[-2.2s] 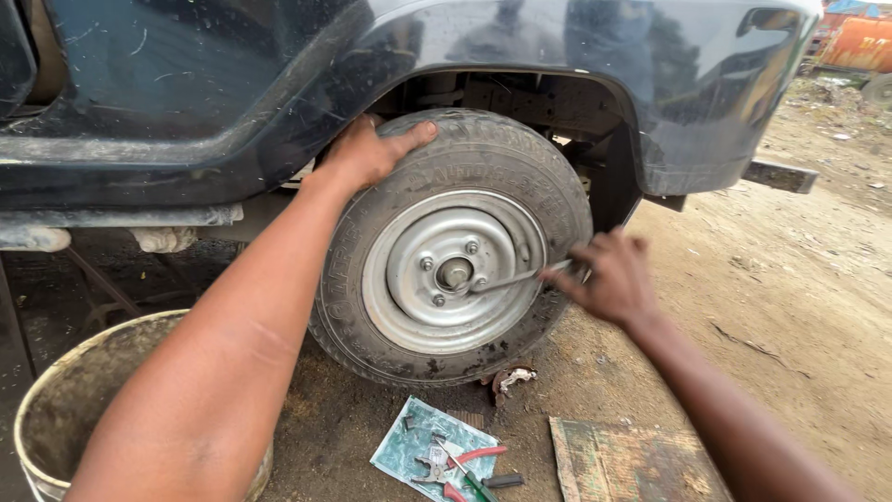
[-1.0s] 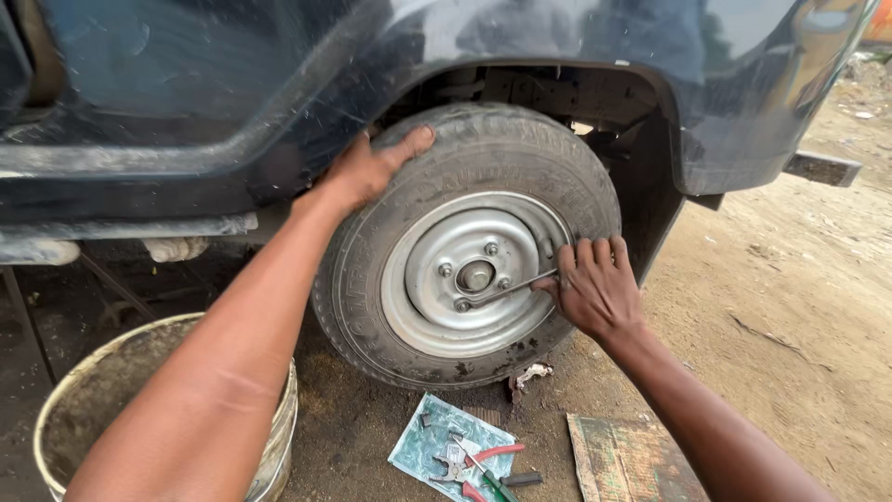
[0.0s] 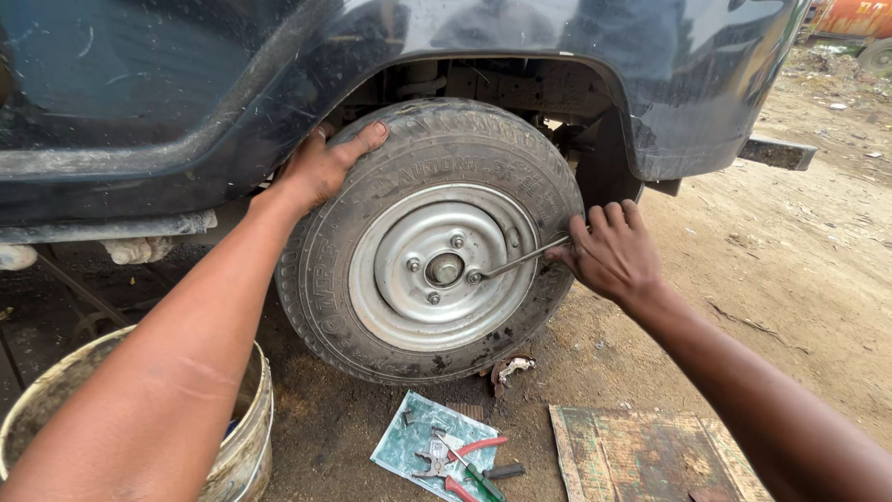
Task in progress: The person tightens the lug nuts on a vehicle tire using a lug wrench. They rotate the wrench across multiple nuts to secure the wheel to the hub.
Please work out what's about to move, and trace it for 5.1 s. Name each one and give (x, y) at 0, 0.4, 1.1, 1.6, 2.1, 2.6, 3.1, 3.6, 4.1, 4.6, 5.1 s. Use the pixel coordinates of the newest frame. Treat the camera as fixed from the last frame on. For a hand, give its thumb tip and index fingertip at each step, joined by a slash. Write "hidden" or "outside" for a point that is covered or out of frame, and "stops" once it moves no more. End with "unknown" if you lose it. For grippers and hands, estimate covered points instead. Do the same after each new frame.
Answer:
metal lug wrench: (530, 257) (542, 263) (493, 256) (477, 236) (462, 255) (460, 248) (510, 312) (522, 302) (515, 306) (510, 325) (492, 346)
left hand: (386, 133)/(331, 132) (393, 135)/(341, 131) (438, 119)/(364, 102) (404, 118)/(340, 106) (369, 138)/(319, 128) (316, 163)/(288, 162) (272, 242)/(286, 239) (448, 290)/(435, 222) (466, 294)/(445, 216) (463, 296)/(462, 222) (455, 300)/(474, 228)
right hand: (544, 252)/(582, 235) (561, 260)/(609, 250) (512, 265)/(547, 251) (492, 229)/(541, 215) (481, 246)/(524, 229) (478, 244)/(510, 217) (533, 324)/(556, 329) (541, 310)/(562, 312) (537, 318)/(560, 325) (563, 333)/(560, 334) (491, 383)/(483, 386)

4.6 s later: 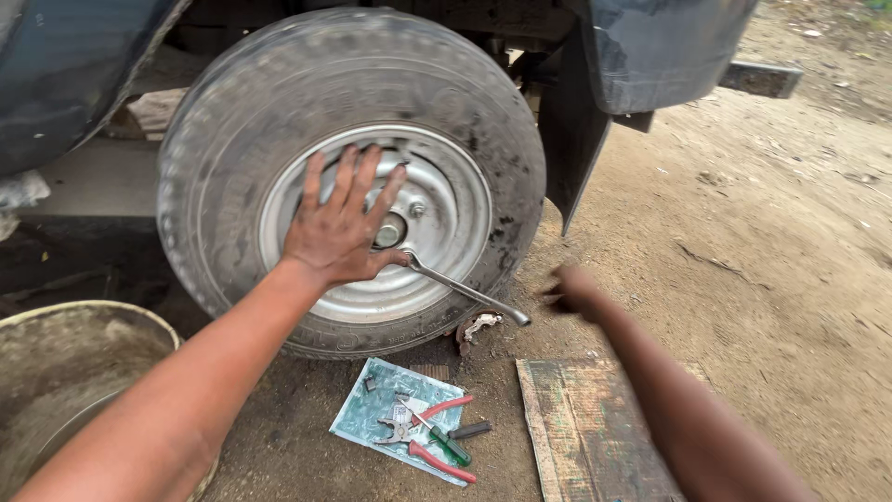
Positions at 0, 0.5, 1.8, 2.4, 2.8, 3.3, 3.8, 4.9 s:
metal lug wrench: (468, 291) (449, 317) (408, 332) (473, 272) (462, 281) (422, 318) (372, 337) (526, 270)
left hand: (413, 261)/(402, 171) (404, 267)/(418, 179) (388, 272)/(417, 191) (403, 265)/(404, 184) (398, 268)/(416, 185) (361, 254)/(439, 205) (352, 265)/(433, 221) (437, 254)/(446, 199)
right hand: (535, 290)/(532, 290) (461, 348)/(453, 350) (423, 347)/(411, 371) (488, 281)/(523, 285) (534, 288)/(523, 297) (502, 336)/(489, 343) (476, 363)/(468, 366) (552, 295)/(557, 307)

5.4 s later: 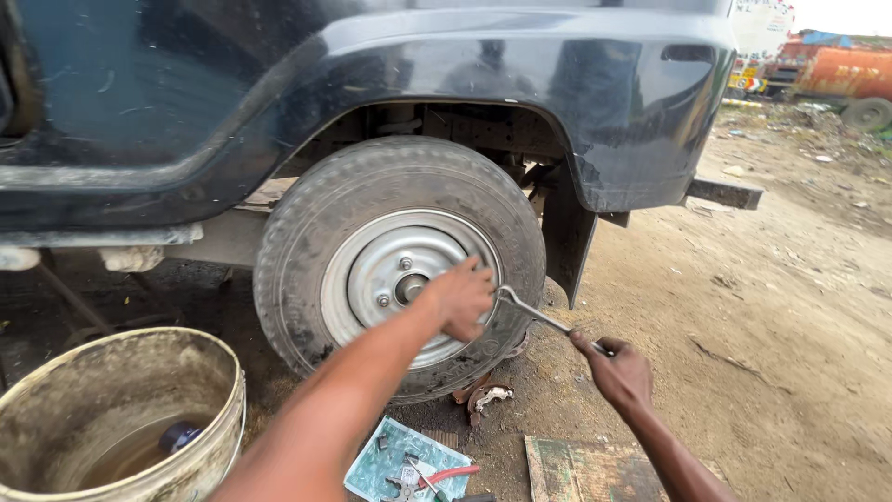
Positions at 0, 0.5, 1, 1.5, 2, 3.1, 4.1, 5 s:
metal lug wrench: (551, 321) (499, 293) (500, 268) (493, 306) (447, 360) (471, 338) (454, 342) (474, 335)
left hand: (472, 332)/(463, 317) (435, 291)/(412, 251) (439, 283)/(406, 234) (439, 286)/(425, 231) (429, 302)/(443, 246) (430, 293)/(409, 243) (432, 287)/(417, 238) (430, 303)/(412, 239)
right hand: (573, 336)/(587, 364) (524, 298)/(551, 308) (518, 265)/(555, 254) (516, 319)/(543, 335) (458, 384)/(469, 397) (535, 368)/(539, 363) (491, 390)/(478, 399) (485, 347)/(492, 366)

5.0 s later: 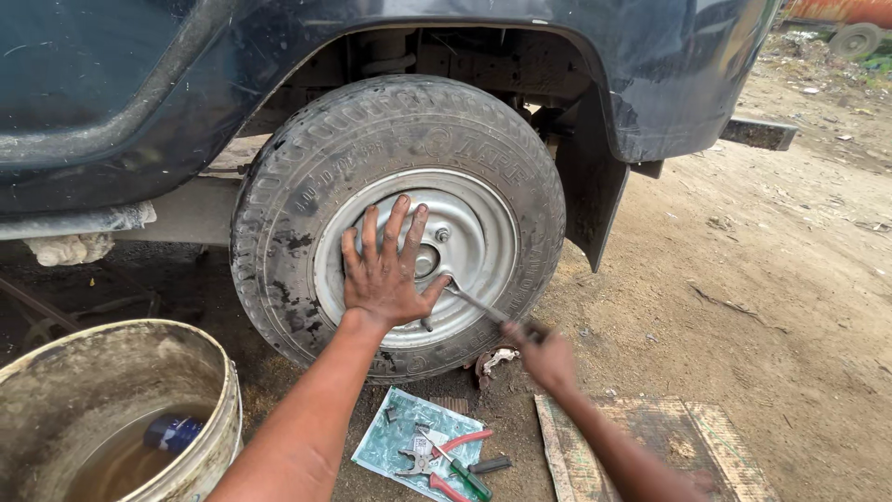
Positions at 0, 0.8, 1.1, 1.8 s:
metal lug wrench: (491, 310) (483, 316) (495, 318) (435, 356)
left hand: (443, 279)/(421, 207) (442, 276)/(425, 212) (444, 269)/(427, 211) (429, 284)/(439, 216)
right hand: (504, 323)/(511, 341) (507, 336)/(519, 350) (566, 298)/(558, 302) (501, 370)/(491, 372)

